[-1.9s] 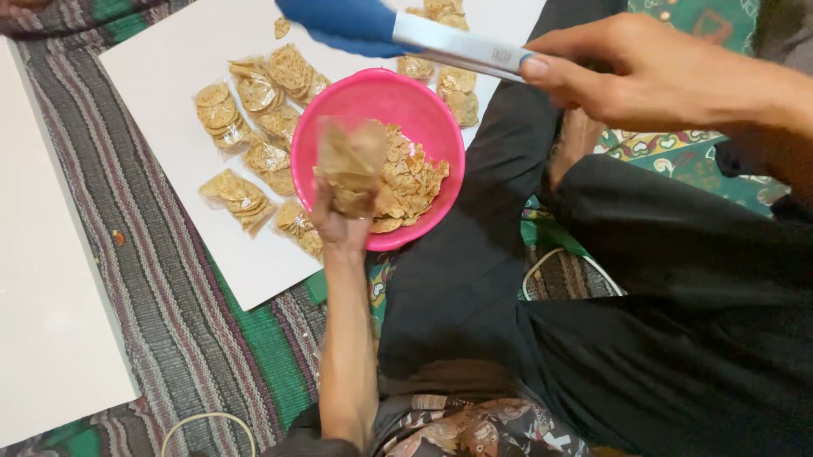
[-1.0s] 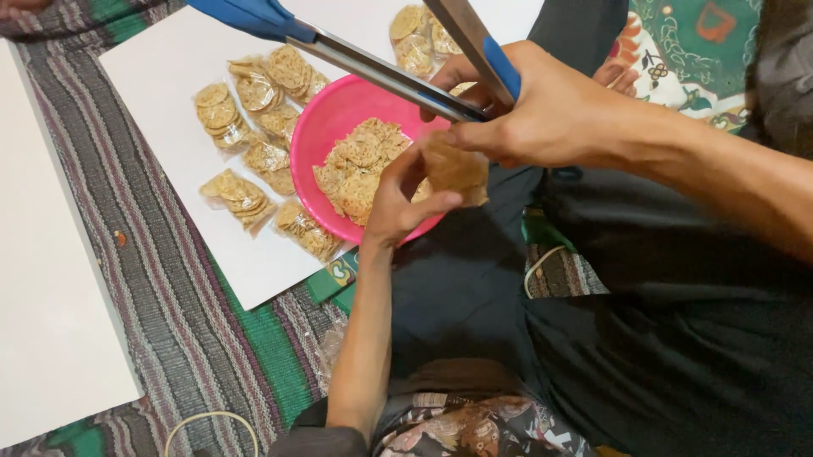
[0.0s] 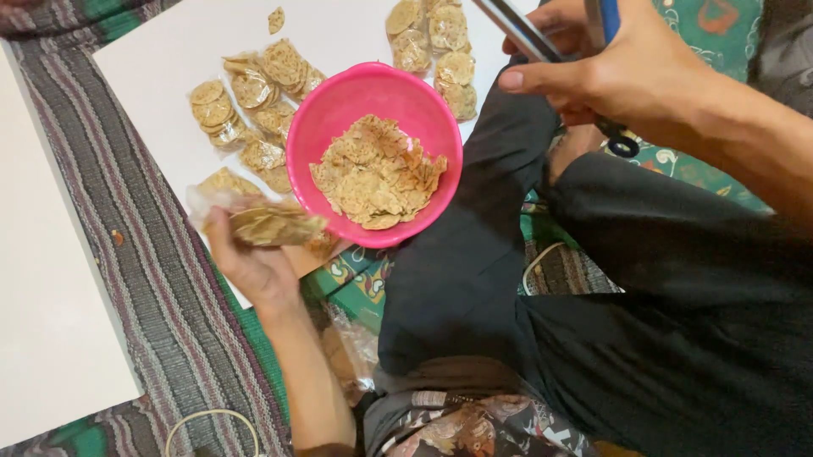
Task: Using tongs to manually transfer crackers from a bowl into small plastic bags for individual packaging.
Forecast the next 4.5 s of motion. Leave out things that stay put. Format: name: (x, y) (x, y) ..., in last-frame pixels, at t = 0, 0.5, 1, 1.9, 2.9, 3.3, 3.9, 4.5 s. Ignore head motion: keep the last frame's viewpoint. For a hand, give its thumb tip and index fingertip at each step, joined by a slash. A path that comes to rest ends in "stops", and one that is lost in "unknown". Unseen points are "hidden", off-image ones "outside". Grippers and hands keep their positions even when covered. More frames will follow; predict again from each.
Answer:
blue-tipped metal tongs: (546, 19) (546, 25) (434, 31) (488, 57) (511, 56) (507, 51) (512, 43) (502, 43)
clear bag packed with crackers: (269, 225) (261, 264) (399, 133) (469, 159) (283, 263) (289, 250) stops
small clear plastic bag: hidden hidden hidden hidden hidden hidden (343, 357) (364, 331)
left hand: (221, 210)/(232, 201) (233, 256)/(247, 257) (351, 126)/(366, 102) (411, 140)/(414, 102) (225, 256)/(250, 252) (249, 231)/(260, 249) (378, 379)/(371, 381) (376, 324)/(379, 313)
right hand: (510, 90)/(514, 52) (507, 86)/(508, 51) (442, 151)/(438, 75) (483, 127)/(489, 117) (503, 99)/(505, 110) (506, 98)/(505, 104) (505, 96)/(506, 96) (493, 111)/(494, 98)

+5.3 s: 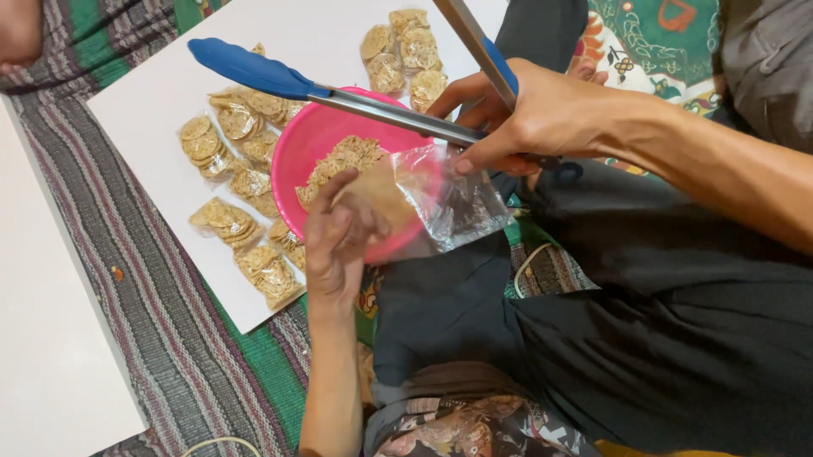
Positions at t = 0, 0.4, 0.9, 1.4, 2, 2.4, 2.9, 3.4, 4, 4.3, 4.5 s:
blue-tipped metal tongs: (432, 86) (438, 80) (425, 67) (403, 75) (409, 77) (402, 80) (377, 98) (390, 114) (403, 93) (391, 100) (399, 93)
small clear plastic bag: (451, 197) (469, 172) (469, 150) (460, 172) (451, 166) (440, 155) (411, 173) (427, 186) (422, 180) (423, 191) (431, 192)
left hand: (348, 213)/(352, 166) (354, 219)/(323, 176) (417, 201)/(413, 200) (444, 180)/(446, 170) (451, 191)/(444, 191) (417, 162)/(415, 154) (394, 175)/(396, 158) (430, 195)/(423, 190) (423, 214)/(394, 160) (438, 199)/(409, 149) (424, 210)/(426, 196)
right hand: (466, 172)/(431, 140) (483, 167)/(453, 135) (459, 156)/(444, 119) (456, 171)/(434, 130) (465, 151)/(448, 117) (456, 152)/(457, 119) (426, 182)/(405, 169) (448, 188)/(424, 161) (450, 170)/(423, 137) (446, 182)/(421, 153) (437, 177)/(426, 145)

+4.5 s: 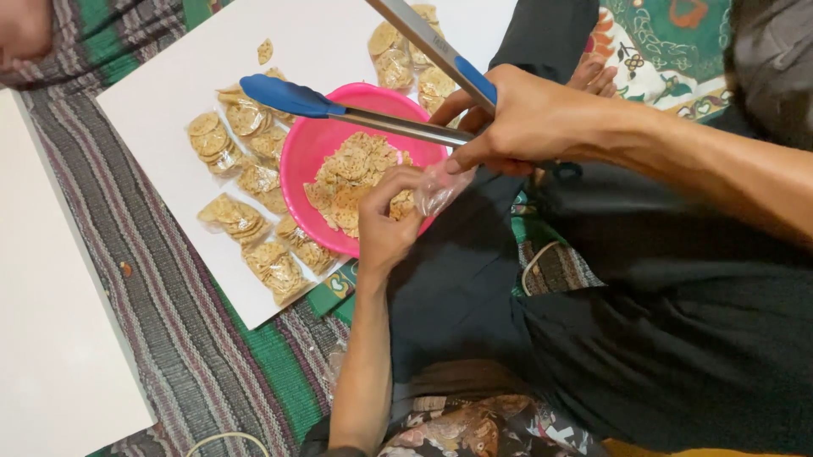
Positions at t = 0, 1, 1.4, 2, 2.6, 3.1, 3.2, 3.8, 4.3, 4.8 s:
blue-tipped metal tongs: (413, 86) (516, 33) (454, 73) (466, 148) (437, 129) (435, 137) (437, 145) (454, 193) (456, 218) (451, 204)
small clear plastic bag: (440, 188) (334, 223) (326, 229) (310, 222) (317, 223) (307, 226) (305, 219) (337, 222) (343, 234) (330, 219)
round golden cracker: hidden hidden hidden hidden hidden hidden hidden hidden (351, 227) (338, 209)
left hand: (432, 205)/(435, 192) (338, 219)/(323, 202) (324, 220)/(319, 206) (304, 218)/(300, 206) (317, 221)/(311, 210) (307, 223)/(302, 204) (297, 214)/(295, 204) (354, 214)/(346, 193) (356, 226)/(361, 208) (338, 206)/(332, 192)
right hand: (449, 172)/(437, 140) (500, 64)/(496, 73) (493, 59)/(501, 143) (486, 168)/(489, 131) (448, 116)/(465, 120) (457, 150)/(448, 126) (461, 161)/(453, 133) (496, 219)/(485, 192) (502, 237)/(491, 206) (499, 229)/(489, 195)

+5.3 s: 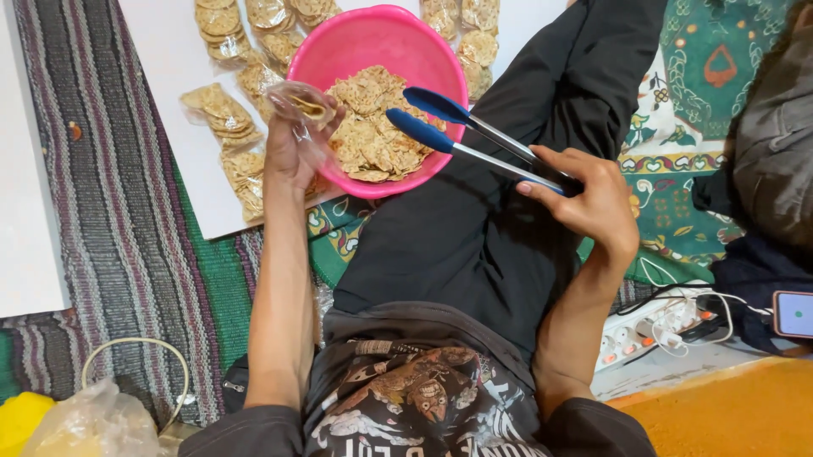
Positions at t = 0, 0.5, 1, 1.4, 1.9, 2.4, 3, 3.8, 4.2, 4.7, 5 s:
blue-tipped metal tongs: (489, 146) (463, 142) (457, 143) (510, 96) (517, 107) (502, 104) (483, 103) (470, 155) (463, 142) (466, 155) (474, 159)
small clear plastic bag: (306, 117) (340, 124) (350, 124) (367, 118) (431, 193) (428, 199) (429, 192) (310, 131) (317, 117) (311, 115) (319, 116)
round golden cracker: (306, 105) (356, 120) (368, 126) (377, 117) (452, 186) (442, 192) (419, 188) (324, 152) (325, 139) (323, 136) hidden
left hand: (294, 101)/(311, 86) (340, 106)/(342, 96) (359, 118)/(358, 95) (366, 106)/(366, 87) (449, 197)/(447, 166) (438, 222)/(441, 177) (456, 215)/(448, 182) (318, 130)/(311, 130) (323, 111)/(320, 103) (320, 105)/(317, 104) (335, 110)/(326, 102)
right hand: (526, 190)/(537, 153) (496, 184)/(505, 150) (491, 183)/(500, 153) (532, 145)/(493, 124) (458, 165)/(470, 131) (450, 175)/(458, 134) (439, 183)/(452, 134) (485, 184)/(502, 155) (469, 159)/(479, 138) (486, 181)/(490, 153) (482, 181)/(489, 147)

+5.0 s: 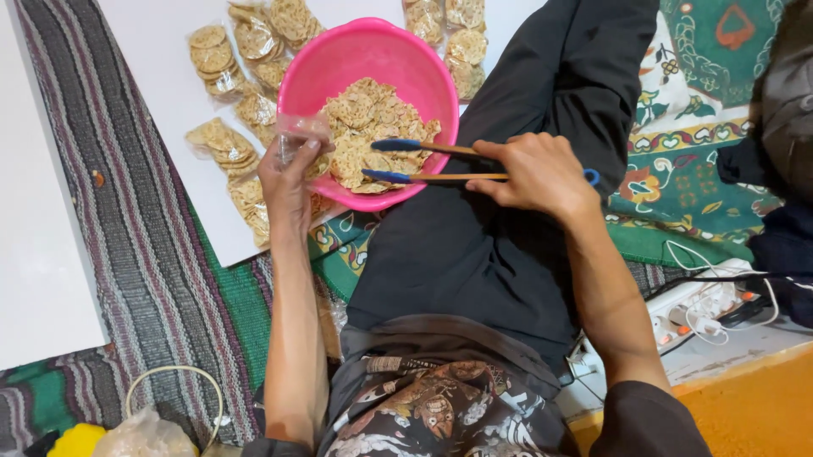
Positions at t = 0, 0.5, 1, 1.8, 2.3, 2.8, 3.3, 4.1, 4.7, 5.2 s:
blue-tipped metal tongs: (464, 165) (454, 157) (457, 131) (472, 136) (495, 128) (472, 164) (468, 151) (414, 128) (439, 124) (470, 149)
small clear plastic bag: (306, 146) (309, 144) (321, 148) (307, 149) (310, 148) (332, 155) (322, 148) (311, 139) (315, 136) (338, 149)
round golden cracker: hidden hidden hidden (416, 129) (401, 106) (364, 133) hidden hidden hidden hidden
round golden cracker: hidden hidden hidden hidden hidden hidden hidden hidden (371, 89) (377, 127)
left hand: (320, 138)/(312, 131) (314, 138)/(311, 130) (327, 141)/(321, 135) (313, 138)/(307, 138) (315, 137)/(309, 137) (348, 152)/(338, 140) (332, 139)/(326, 126) (291, 119)/(303, 104) (298, 113)/(304, 104) (366, 141)/(361, 124)
right hand: (474, 186)/(478, 151) (487, 181)/(483, 154) (494, 167)/(498, 135) (467, 140)/(478, 116) (524, 154)/(515, 119) (517, 197)/(506, 160) (513, 193)/(504, 138) (431, 156)/(435, 121) (475, 161)/(478, 125) (507, 186)/(502, 134)

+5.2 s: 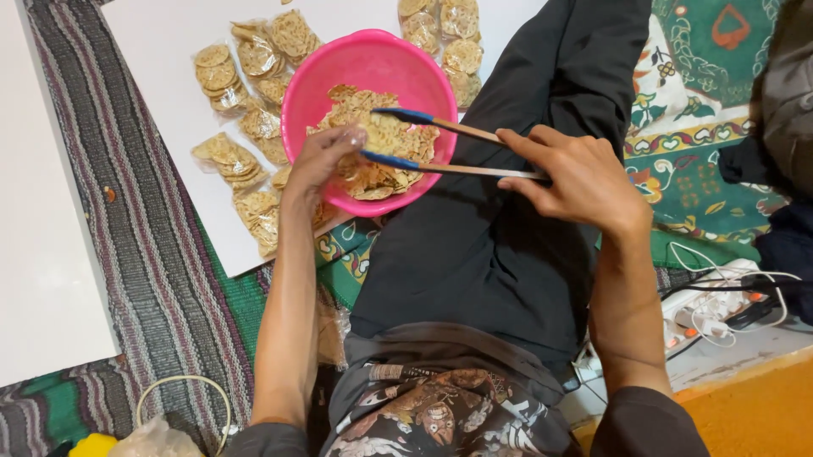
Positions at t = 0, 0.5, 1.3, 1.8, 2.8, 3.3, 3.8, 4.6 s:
blue-tipped metal tongs: (470, 151) (471, 151) (489, 150) (464, 121) (427, 115) (458, 122) (446, 150) (467, 116)
small clear plastic bag: (343, 155) (342, 149) (345, 153) (315, 141) (311, 147) (325, 152) stops
round golden cracker: (379, 132) (367, 131) (353, 144) hidden hidden hidden hidden hidden
round golden cracker: hidden hidden hidden hidden (337, 104) (336, 93) (330, 130) hidden
left hand: (370, 147)/(365, 131) (362, 135)/(355, 131) (367, 151)/(367, 136) (287, 115)/(309, 101) (306, 135)/(308, 126) (334, 132)/(321, 127) (337, 137)/(330, 127) (314, 131)/(320, 139)
right hand: (507, 187)/(501, 136) (515, 183)/(508, 150) (528, 171)/(514, 137) (515, 153)/(508, 116) (452, 127)/(451, 108) (503, 150)/(496, 116) (491, 172)/(475, 139) (497, 152)/(499, 113)

